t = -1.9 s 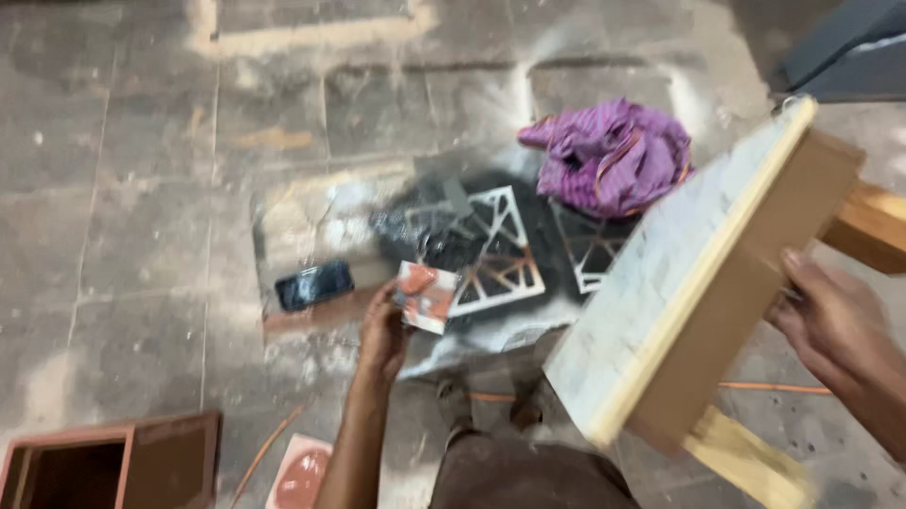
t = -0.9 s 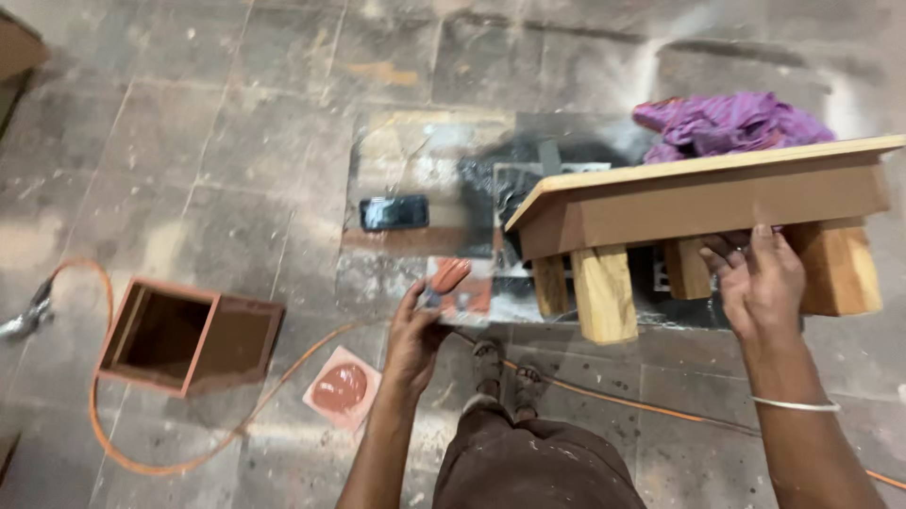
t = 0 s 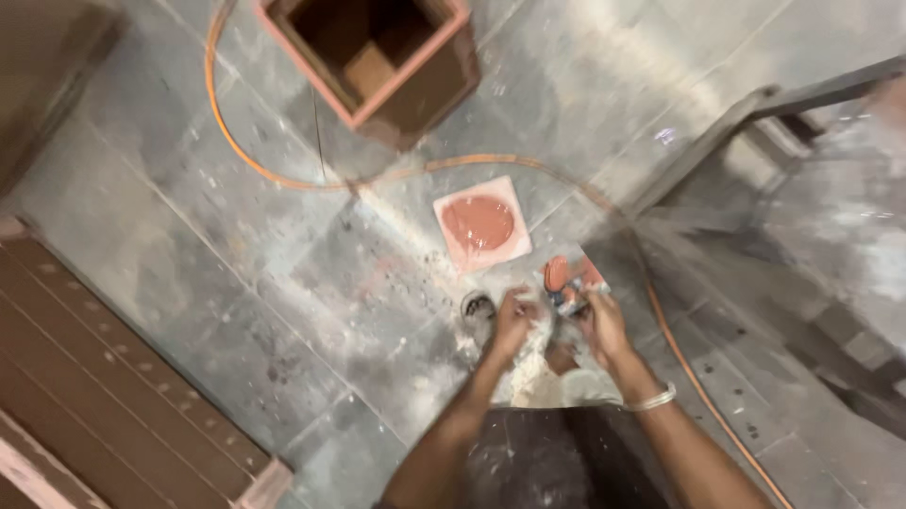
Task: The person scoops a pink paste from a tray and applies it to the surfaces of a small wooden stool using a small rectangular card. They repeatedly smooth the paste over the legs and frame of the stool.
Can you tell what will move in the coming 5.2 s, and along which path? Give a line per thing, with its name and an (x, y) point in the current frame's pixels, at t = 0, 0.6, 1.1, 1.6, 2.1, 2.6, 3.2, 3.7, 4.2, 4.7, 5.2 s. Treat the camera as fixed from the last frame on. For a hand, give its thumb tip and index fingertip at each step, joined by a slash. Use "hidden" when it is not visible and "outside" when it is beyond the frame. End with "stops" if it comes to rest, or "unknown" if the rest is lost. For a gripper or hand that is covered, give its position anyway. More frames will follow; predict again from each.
small rectangular scraper card: (573, 281) (560, 268) (564, 303) (759, 422) (861, 303) (791, 312) (809, 306) (748, 338) (754, 335) (755, 360) (809, 443)
square tray of pink paste: (481, 223) (496, 246) (472, 282) (593, 327) (693, 298) (709, 292) (744, 263) (746, 260) (772, 273) (772, 266) (734, 265)
left hand: (530, 298)/(527, 280) (483, 281)/(451, 280) (476, 324)/(475, 314) (544, 383)/(545, 348) (669, 362)/(668, 335) (683, 371)/(680, 350) (717, 345)/(712, 345) (689, 341)/(693, 342) (681, 323)/(688, 319) (674, 329)/(672, 303) (647, 359)/(653, 369)
right hand: (586, 286)/(577, 281) (572, 269)/(565, 269) (584, 304)/(572, 300) (778, 447)/(760, 430) (858, 308)/(858, 318) (770, 331)/(778, 342) (799, 301)/(793, 321) (743, 368)/(751, 333) (766, 337)/(772, 324) (761, 368)/(764, 352) (816, 465)/(803, 434)

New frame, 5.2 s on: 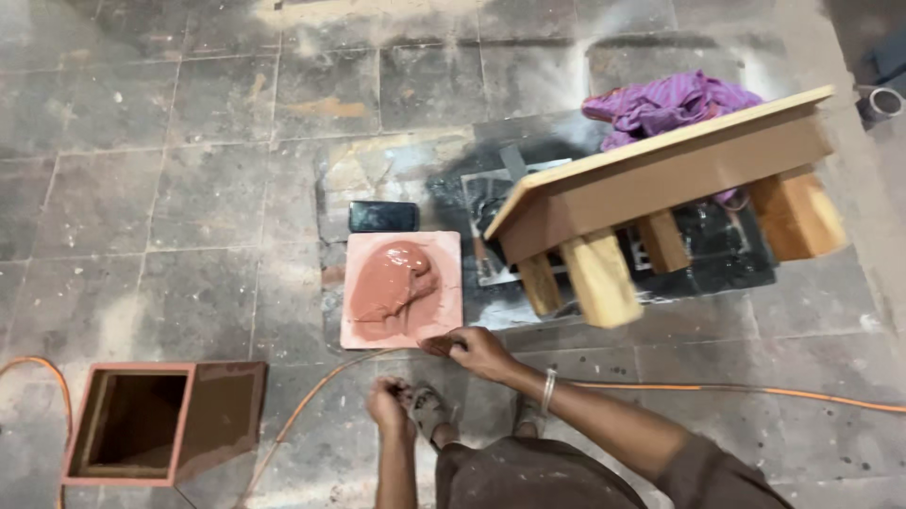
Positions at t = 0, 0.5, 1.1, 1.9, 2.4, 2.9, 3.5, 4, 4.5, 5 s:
small rectangular scraper card: (442, 344) (665, 216) (677, 175) (579, 199) (592, 214) (593, 247) (672, 168) (578, 236) (676, 202) (695, 162)
left hand: (387, 377)/(393, 379) (543, 262)/(529, 230) (563, 123)/(581, 134) (545, 105)/(583, 127) (539, 107)/(577, 127) (544, 110)/(568, 126) (548, 113)/(569, 128) (554, 100)/(572, 112) (623, 111)/(616, 112) (624, 94)/(620, 94)
right hand: (454, 350)/(437, 342) (693, 231)/(669, 195) (683, 194)/(665, 162) (599, 207)/(575, 176) (619, 220)/(584, 187) (606, 253)/(590, 221) (690, 191)/(671, 159) (589, 250)/(569, 210) (705, 213)/(669, 181) (703, 175)/(692, 154)

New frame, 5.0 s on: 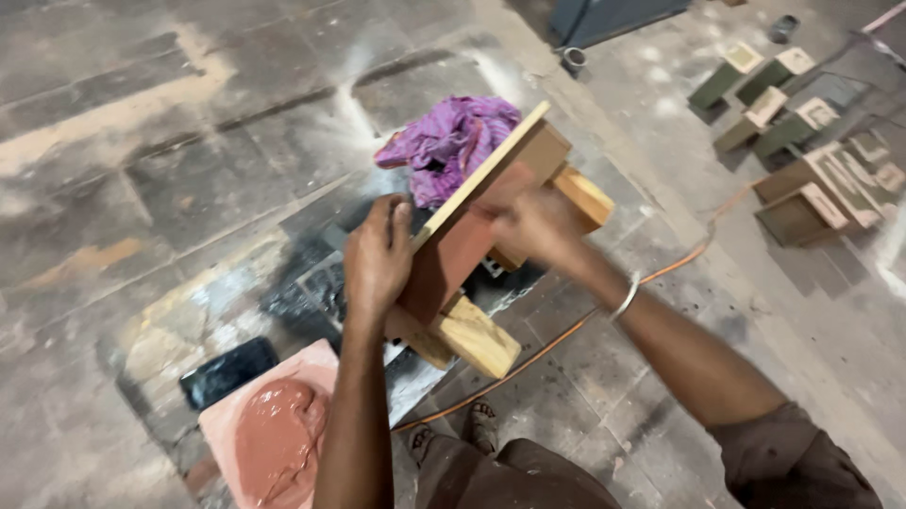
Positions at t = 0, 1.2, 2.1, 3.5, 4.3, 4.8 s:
small rectangular scraper card: (495, 215) (503, 224) (560, 146) (547, 152) (589, 193) (580, 184)
left hand: (407, 205)/(403, 199) (450, 189)/(443, 182) (499, 174)/(479, 167) (486, 167)/(473, 161) stops
right hand: (507, 225)/(489, 208) (496, 225)/(503, 212) (601, 147)/(576, 130) (562, 155)/(538, 144) (634, 203)/(607, 189) (597, 188)/(576, 175)

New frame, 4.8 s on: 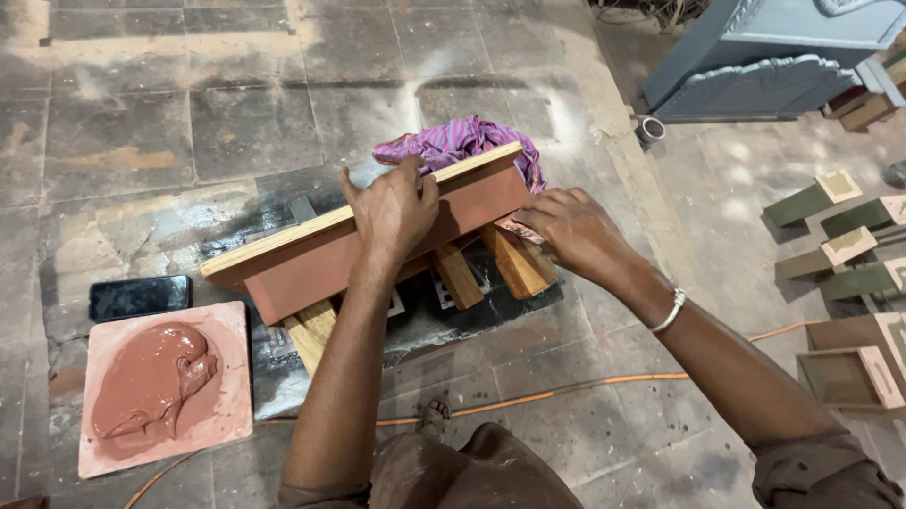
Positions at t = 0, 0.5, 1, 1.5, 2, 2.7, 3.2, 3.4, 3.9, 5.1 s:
small wooden stool: (389, 240) (387, 241) (385, 243) (388, 241) (389, 241) (394, 237) (411, 247) (415, 247) (415, 251) (415, 243)
small rectangular scraper card: (520, 228) (560, 290) (543, 242) (562, 305) (514, 238) (542, 274) (362, 331) (329, 372) (412, 381) hidden
left hand: (424, 177)/(416, 167) (424, 176)/(416, 171) (425, 179)/(415, 169) (424, 179)/(416, 168) (423, 178)/(414, 170) (354, 189)/(350, 166) (196, 310)/(176, 280) (211, 316)/(193, 283) (218, 327)/(193, 282) (227, 383)/(213, 358)
right hand: (537, 238)/(518, 216) (564, 283)/(536, 276) (575, 265)/(553, 238) (572, 303)/(549, 287) (530, 245)/(505, 222) (541, 281)/(521, 265) (394, 348)/(367, 319) (356, 388)/(310, 372) (450, 405)/(413, 376) (354, 374)/(341, 363)

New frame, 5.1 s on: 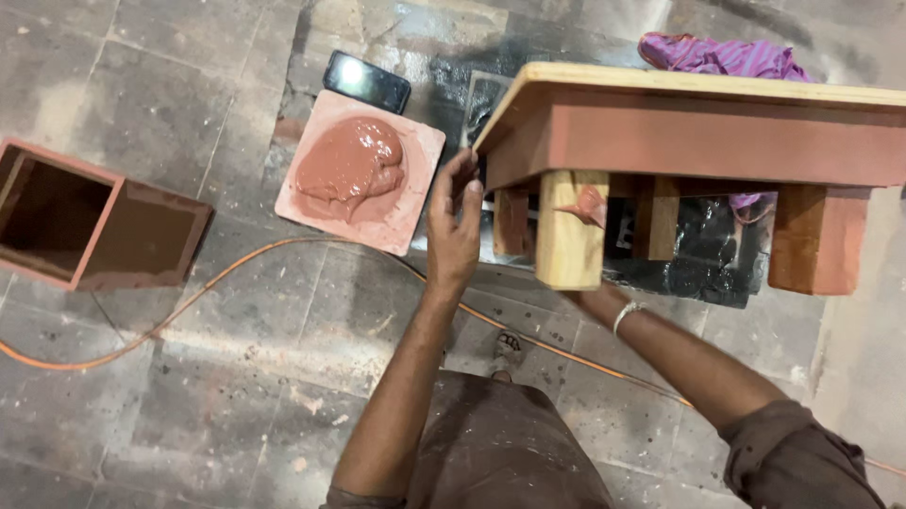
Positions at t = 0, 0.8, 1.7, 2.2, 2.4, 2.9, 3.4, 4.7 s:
small wooden stool: (694, 148) (703, 154) (695, 156) (686, 156) (665, 161) (629, 171) (693, 147) (668, 146)
small rectangular scraper card: hidden hidden hidden hidden hidden (554, 260) (613, 287) (568, 251)
left hand: (474, 189)/(469, 161) (528, 229)/(515, 183) (527, 224)/(522, 184) (526, 218)/(521, 178) (466, 220)/(480, 194) (501, 248)/(496, 235) (593, 352)/(619, 280) (497, 199)/(537, 190)
right hand: (540, 248)/(533, 232) (534, 206)/(515, 193) (527, 224)/(519, 208) (510, 247)/(507, 238) (540, 259)/(526, 252) (561, 262)/(554, 264) (629, 281)/(604, 265) (579, 273)/(569, 236)

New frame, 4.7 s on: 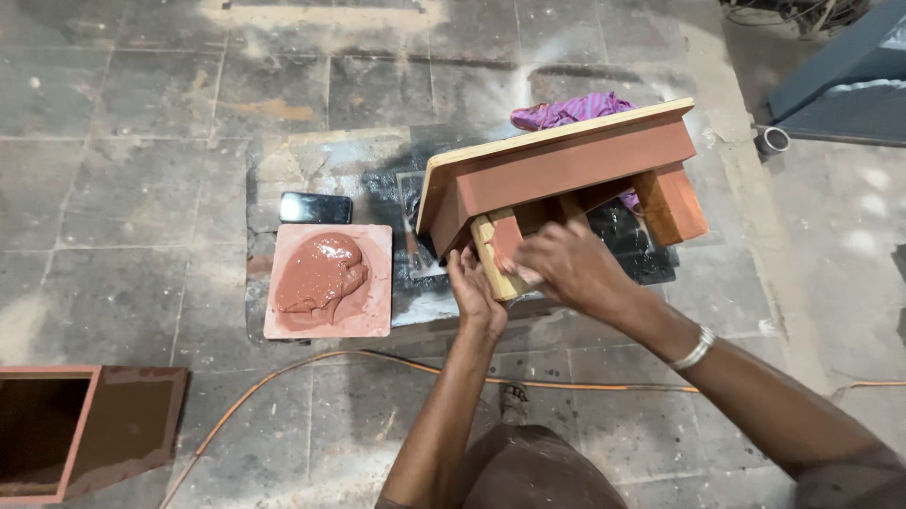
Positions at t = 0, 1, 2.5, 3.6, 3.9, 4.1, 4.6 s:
small rectangular scraper card: (521, 269) (524, 259) (492, 238) (510, 236) (533, 294) (523, 247) (507, 251)
right hand: (535, 282)/(517, 257) (544, 276)/(515, 252) (508, 244)/(493, 223) (527, 241)/(510, 220) (551, 290)/(528, 274) (536, 257)/(518, 236) (525, 256)/(505, 238)

